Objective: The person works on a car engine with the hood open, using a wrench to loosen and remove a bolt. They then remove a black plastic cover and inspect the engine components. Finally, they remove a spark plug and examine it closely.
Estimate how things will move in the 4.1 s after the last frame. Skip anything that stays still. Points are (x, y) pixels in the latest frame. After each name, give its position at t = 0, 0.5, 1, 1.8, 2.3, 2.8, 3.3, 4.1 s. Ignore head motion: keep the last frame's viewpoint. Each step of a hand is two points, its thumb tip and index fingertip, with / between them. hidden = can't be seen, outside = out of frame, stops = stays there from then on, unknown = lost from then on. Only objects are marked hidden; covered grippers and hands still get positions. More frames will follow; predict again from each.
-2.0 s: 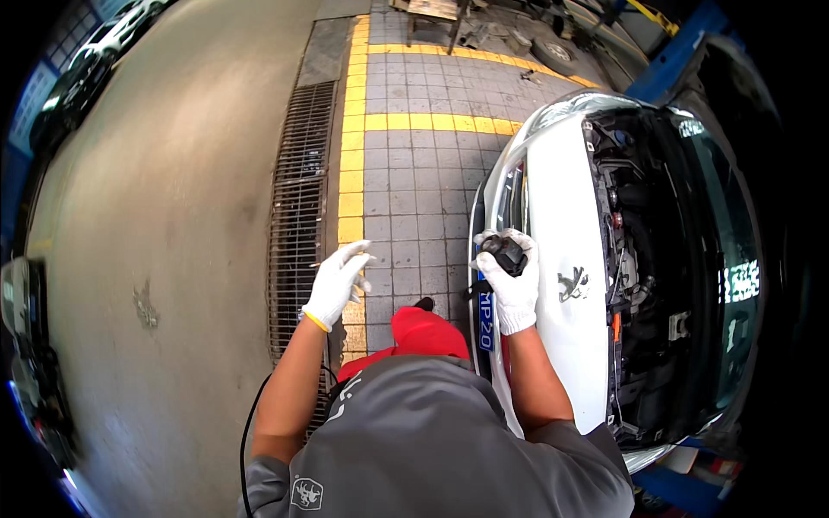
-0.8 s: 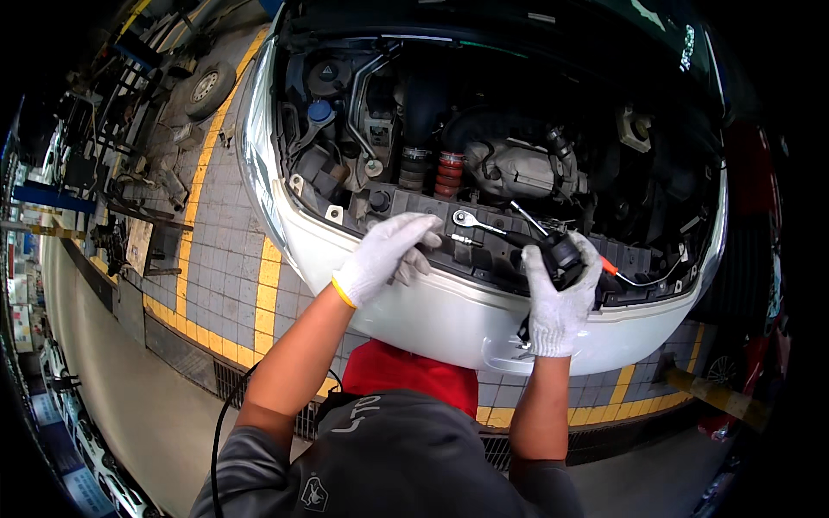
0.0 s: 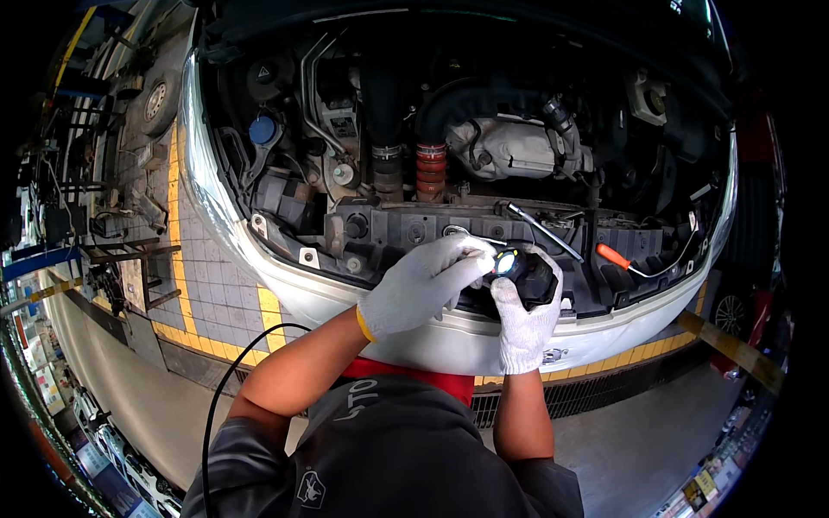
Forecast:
black headlamp with strap: (516, 265) (514, 203) (405, 217) (382, 188) (394, 204) (309, 87) (318, 87) (256, 130)
left hand: (483, 258)/(488, 259) (350, 209)/(350, 195) (314, 222)/(321, 210) (298, 248)/(311, 228) (320, 249)/(326, 238) (285, 228)/(297, 220) (276, 234)/(284, 212) (264, 237)/(264, 218)
right hand: (485, 282)/(528, 251) (490, 211)/(518, 166) (396, 233)/(407, 178) (376, 189)/(403, 160) (384, 221)/(400, 169) (303, 104)/(313, 67) (325, 98)/(309, 73) (267, 137)/(250, 103)

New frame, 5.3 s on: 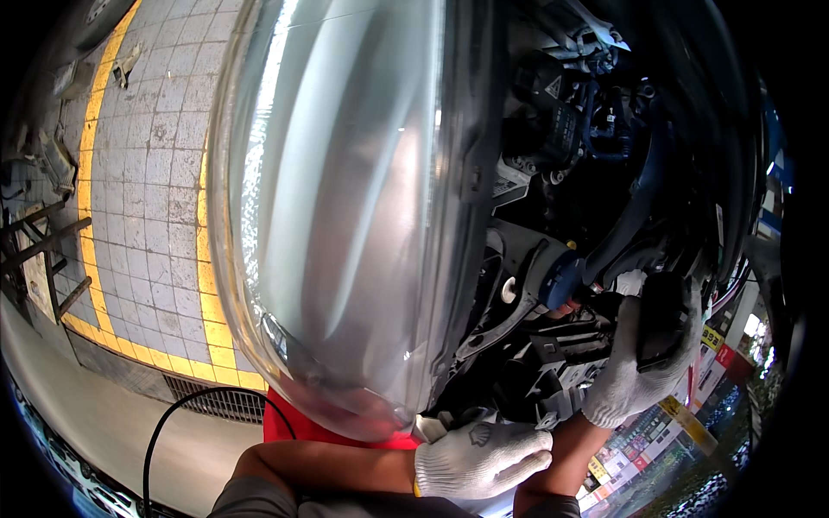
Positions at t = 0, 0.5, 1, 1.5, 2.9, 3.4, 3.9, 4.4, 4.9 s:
black headlamp with strap: (662, 320) (640, 193) (610, 161) (649, 207) (644, 442) (679, 260) (687, 269) (694, 277) (645, 445)
left hand: (531, 462)/(542, 445) (525, 460)/(546, 445) (537, 463)/(537, 435) (534, 476)/(560, 453) (614, 440)/(618, 428) (632, 217)/(628, 186) (615, 260)/(620, 253) (614, 246)/(630, 233) (561, 368)/(554, 329)
right hand: (625, 303)/(690, 288) (620, 191)/(652, 169) (599, 161)/(621, 126) (623, 195)/(668, 173) (632, 444)/(651, 427) (665, 253)/(672, 234) (639, 204)/(639, 191) (686, 277)/(678, 263) (647, 448)/(647, 436)

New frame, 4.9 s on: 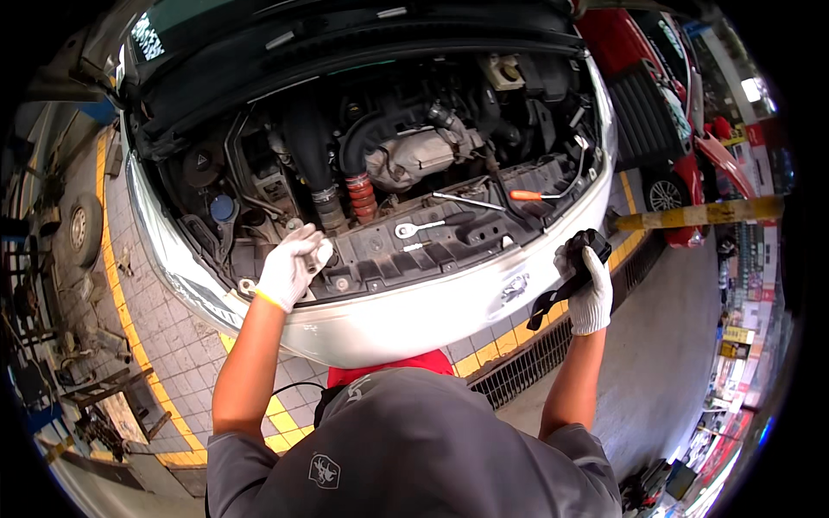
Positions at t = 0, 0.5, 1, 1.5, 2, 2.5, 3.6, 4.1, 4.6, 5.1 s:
black headlamp with strap: (587, 251) (600, 237) (554, 178) (541, 179) (536, 182) (550, 183) stops
long chrome socket extension: (469, 202) (469, 202) (469, 202) (469, 202) (469, 202) (436, 194) (474, 199) (472, 197) (476, 194) (479, 199)
left hand: (310, 240)/(311, 226) (271, 292)/(283, 288) (363, 267)/(357, 252) (382, 240)/(382, 226) (376, 256)/(372, 235) (395, 239)/(397, 227) (383, 241)/(381, 230) (376, 248)/(375, 234) (366, 245)/(365, 242) (362, 240)/(367, 236)
right hand: (588, 250)/(582, 240) (603, 231)/(615, 213) (549, 162)/(549, 159) (536, 166)/(539, 167) (533, 162)/(535, 158) (450, 197)/(444, 194) (432, 230)/(427, 219) (433, 221)/(426, 218) (437, 223)/(430, 218) (436, 227)/(433, 217)

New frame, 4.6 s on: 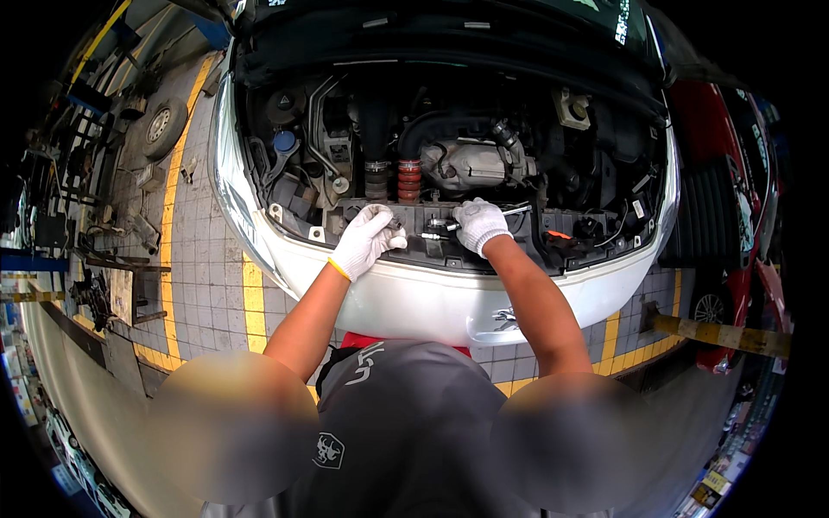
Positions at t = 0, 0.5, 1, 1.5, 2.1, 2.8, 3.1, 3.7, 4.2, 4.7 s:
long chrome socket extension: (510, 212) (511, 217) (501, 203) (503, 277) (496, 291) (513, 163) (464, 100) (470, 100) (473, 119) (477, 143)
spark plug: (392, 229) (395, 220) (425, 197) hidden hidden (395, 133) hidden hidden hidden hidden
left hand: (387, 212)/(387, 211) (385, 207)/(392, 205) (423, 201)/(428, 191) (413, 254)/(418, 255) (402, 266)/(412, 266) (395, 117)/(402, 114) (397, 84)/(398, 81) (442, 94)/(435, 89) (434, 110)/(436, 103) (431, 106)/(431, 97)
right hand: (465, 226)/(461, 220) (461, 228)/(463, 219) (561, 195)/(523, 195) (503, 254)/(478, 261) (495, 265)/(469, 270) (501, 162)/(499, 168) (451, 107)/(456, 100) (469, 102)/(471, 94) (448, 116)/(447, 119) (440, 117)/(443, 114)

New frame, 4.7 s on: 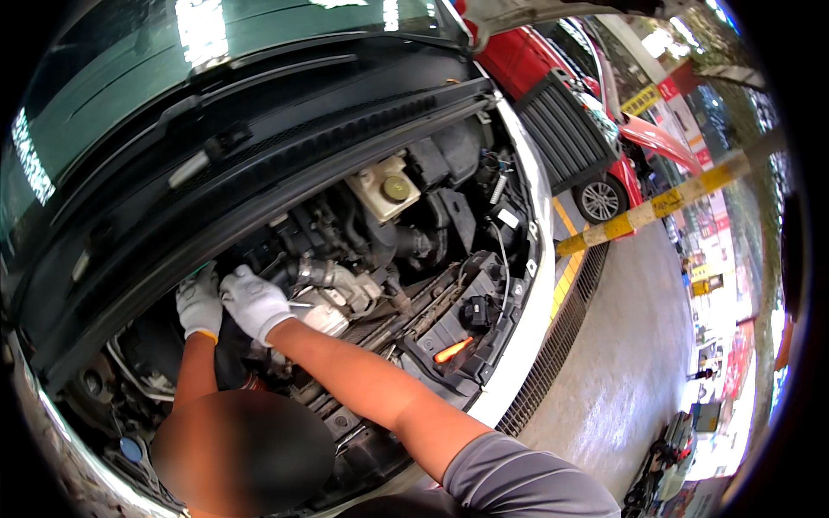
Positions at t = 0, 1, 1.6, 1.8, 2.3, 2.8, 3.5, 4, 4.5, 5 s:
ratchet wrench with black handle: (359, 424) (359, 424) (359, 424) (359, 424) (351, 420) (290, 349) (259, 242) (269, 243) (266, 240) (264, 235)
long chrome socket extension: (293, 304) (246, 248) hidden hidden hidden hidden hidden hidden hidden hidden
left hand: (218, 276)/(212, 260) (248, 307)/(241, 288) (258, 303)/(254, 285) (246, 301)/(240, 283) (237, 389)/(217, 370) (195, 289)/(193, 271) (241, 234)/(239, 223) (231, 204)/(235, 195) (245, 204)/(248, 194) (237, 220)/(237, 210)
right hand: (234, 298)/(235, 288) (222, 254)/(233, 248) (268, 209)/(261, 195) (234, 238)/(237, 203) (359, 422)/(349, 414) (284, 357)/(278, 351) (254, 251)/(256, 234) (275, 256)/(273, 227) unknown

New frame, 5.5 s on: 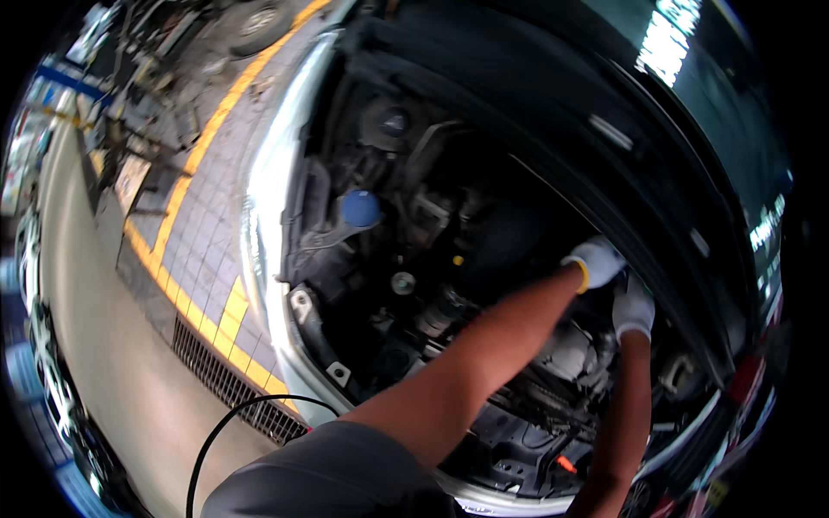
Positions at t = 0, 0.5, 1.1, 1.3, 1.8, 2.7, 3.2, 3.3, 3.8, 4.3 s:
ratchet wrench with black handle: (627, 278) (597, 268) (594, 258) (593, 254) (590, 244) (490, 438) (512, 441) stops
left hand: (624, 258)/(620, 250) (595, 253)/(601, 244) (573, 223)/(567, 213) (583, 220)/(583, 214) (578, 230)/(580, 231) (593, 238)/(592, 232) (576, 227)/(578, 213) (559, 228)/(586, 229) (599, 243)/(578, 237) (540, 222)/(534, 177)
right hand: (612, 287)/(625, 268) (599, 272)/(607, 265) (580, 262)/(582, 255) (611, 249)/(615, 242) (598, 238)/(584, 238) (488, 436)/(487, 431) (638, 389)/(655, 380) (706, 335)/(721, 325) (724, 304)/(732, 297) (608, 263)/(610, 254)

